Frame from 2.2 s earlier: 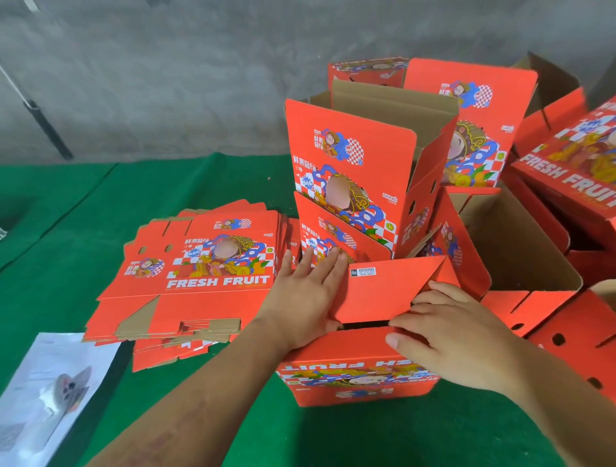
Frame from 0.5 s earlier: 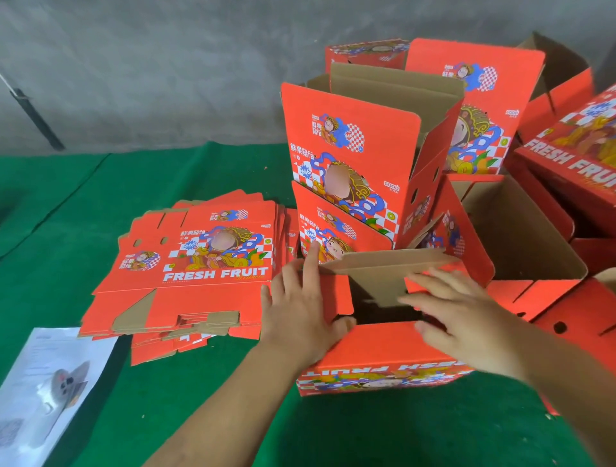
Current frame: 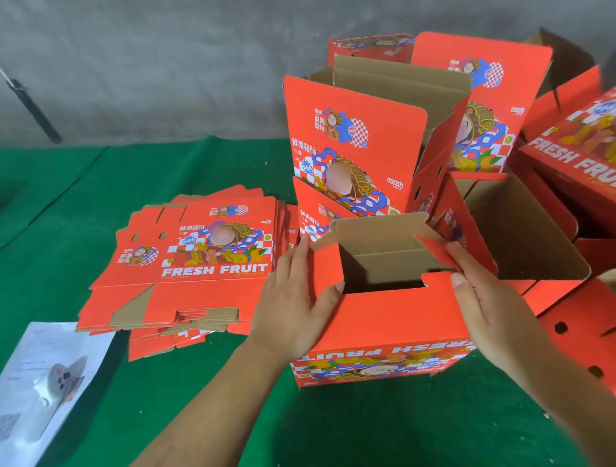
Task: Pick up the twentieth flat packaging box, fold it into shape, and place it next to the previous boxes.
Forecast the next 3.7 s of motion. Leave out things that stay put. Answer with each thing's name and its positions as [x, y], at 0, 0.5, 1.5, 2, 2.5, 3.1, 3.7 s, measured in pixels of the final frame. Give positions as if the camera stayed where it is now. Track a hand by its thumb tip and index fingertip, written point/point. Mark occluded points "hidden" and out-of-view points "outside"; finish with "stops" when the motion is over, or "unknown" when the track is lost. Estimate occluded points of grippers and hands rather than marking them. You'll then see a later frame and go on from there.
red Fresh Fruit cardboard box: [383, 308] [385, 317] [384, 347] [384, 363] [395, 331] [571, 231] outside
left hand: [339, 279]/[304, 230] [336, 285]/[315, 246] unknown
right hand: [455, 273]/[448, 243] [443, 305]/[435, 270] unknown

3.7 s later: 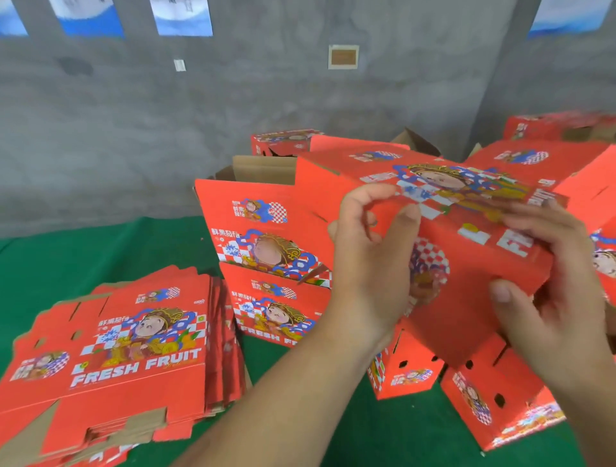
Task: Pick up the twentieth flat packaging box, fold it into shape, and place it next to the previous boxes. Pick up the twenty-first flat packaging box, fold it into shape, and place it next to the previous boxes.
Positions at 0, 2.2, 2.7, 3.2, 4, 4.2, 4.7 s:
red Fresh Fruit cardboard box: [443, 241] [399, 261] stops
red Fresh Fruit cardboard box: [114, 356] [114, 356] [114, 356] [116, 358] [165, 352] [170, 338] [207, 340]
left hand: [417, 210]/[406, 186] [277, 333]/[290, 329] [180, 392]/[166, 385] [176, 395]/[187, 393] [186, 404]/[179, 367] [196, 378]/[205, 353] [243, 342]/[254, 351]

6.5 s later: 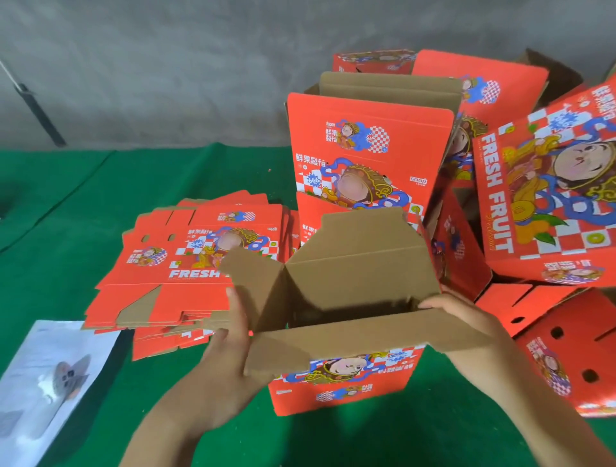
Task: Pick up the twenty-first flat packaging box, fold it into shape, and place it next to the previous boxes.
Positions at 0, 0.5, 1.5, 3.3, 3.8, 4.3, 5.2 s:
red Fresh Fruit cardboard box: [348, 323] [368, 309] [356, 303] [340, 325] [359, 347] [378, 367] [421, 106]
left hand: [282, 356]/[227, 281] [302, 336]/[311, 310] [280, 283]/[284, 255] [244, 267]/[259, 284] unknown
right hand: [425, 346]/[413, 315] [456, 299]/[446, 333] [431, 311]/[454, 261] unknown

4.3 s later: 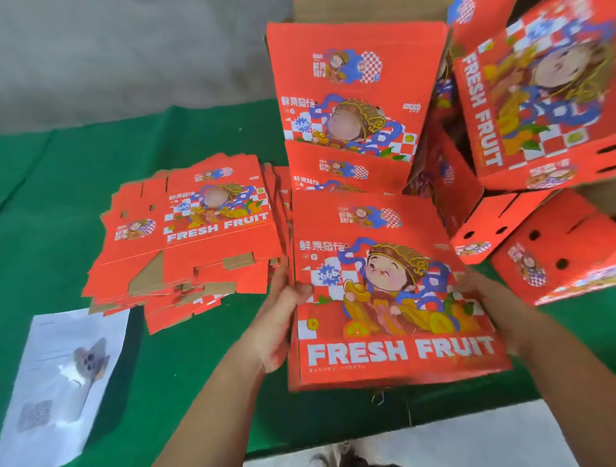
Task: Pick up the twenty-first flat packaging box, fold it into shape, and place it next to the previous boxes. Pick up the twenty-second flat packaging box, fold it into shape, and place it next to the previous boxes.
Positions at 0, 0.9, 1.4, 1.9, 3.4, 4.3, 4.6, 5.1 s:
red Fresh Fruit cardboard box: [390, 294] [418, 15] outside outside [496, 40] stops
red Fresh Fruit cardboard box: [188, 229] [188, 229] [188, 229] [188, 229] [188, 229] [190, 213] [187, 217] [212, 198]
left hand: [315, 294]/[310, 264] [326, 52]/outside outside [467, 5]/outside [357, 141]/[369, 130] [260, 263]/[259, 248] [258, 262]/[255, 243] [251, 257]/[202, 240]
right hand: [444, 284]/[430, 283] [528, 21]/outside outside outside [356, 158]/[357, 122] [288, 243]/[283, 248] [284, 235]/[286, 240] [311, 188]/[290, 167]

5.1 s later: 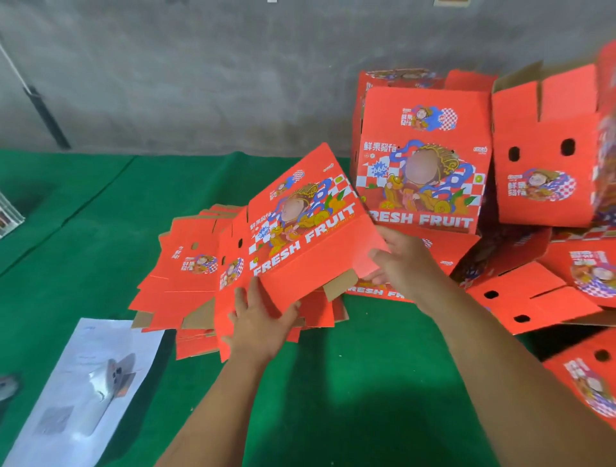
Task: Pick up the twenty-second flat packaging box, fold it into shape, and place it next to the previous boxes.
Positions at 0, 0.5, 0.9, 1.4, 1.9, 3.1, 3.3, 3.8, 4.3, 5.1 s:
red Fresh Fruit cardboard box: [289, 246] [321, 246] [351, 223] [370, 200] [406, 278] [416, 300] [432, 305] [401, 318] [390, 305] [407, 297]
left hand: [300, 303]/[254, 277] [319, 303]/[305, 305] [404, 296]/[394, 313] [312, 211]/[275, 178] [383, 297]/[358, 264] [371, 300]/[360, 288] [375, 292]/[362, 284] [321, 290]/[331, 303] [331, 287]/[295, 240] [372, 260]/[372, 222]
right hand: [372, 250]/[358, 229] [391, 243]/[400, 226] [382, 229]/[378, 211] [445, 195]/[458, 180] [437, 239]/[434, 233] [445, 313]/[452, 283] [485, 308]/[476, 252] [458, 295]/[491, 262] [442, 307]/[444, 270] [460, 303]/[518, 262]

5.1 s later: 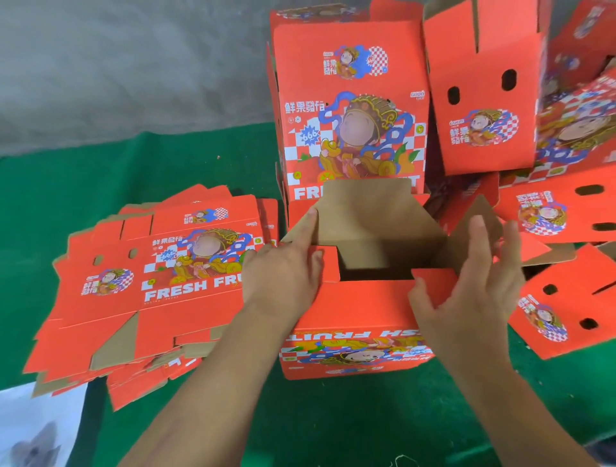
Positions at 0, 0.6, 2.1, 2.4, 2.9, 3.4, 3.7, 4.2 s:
red Fresh Fruit cardboard box: [366, 289] [364, 306] [403, 377] [398, 352] [402, 305] [473, 306] [542, 328] [576, 317]
left hand: [319, 248]/[312, 201] [334, 263]/[297, 234] [312, 368]/[312, 332] [340, 355]/[322, 327] [352, 364]/[341, 352] [386, 401]/[394, 392] [472, 380]/[472, 368] [502, 349]/[473, 280]
right hand: [422, 278]/[479, 223] [390, 268]/[413, 224] [477, 323]/[476, 312] [478, 366]/[469, 336] [429, 391]/[489, 328] [407, 405]/[491, 356] [463, 361]/[542, 347] [474, 346]/[526, 312]

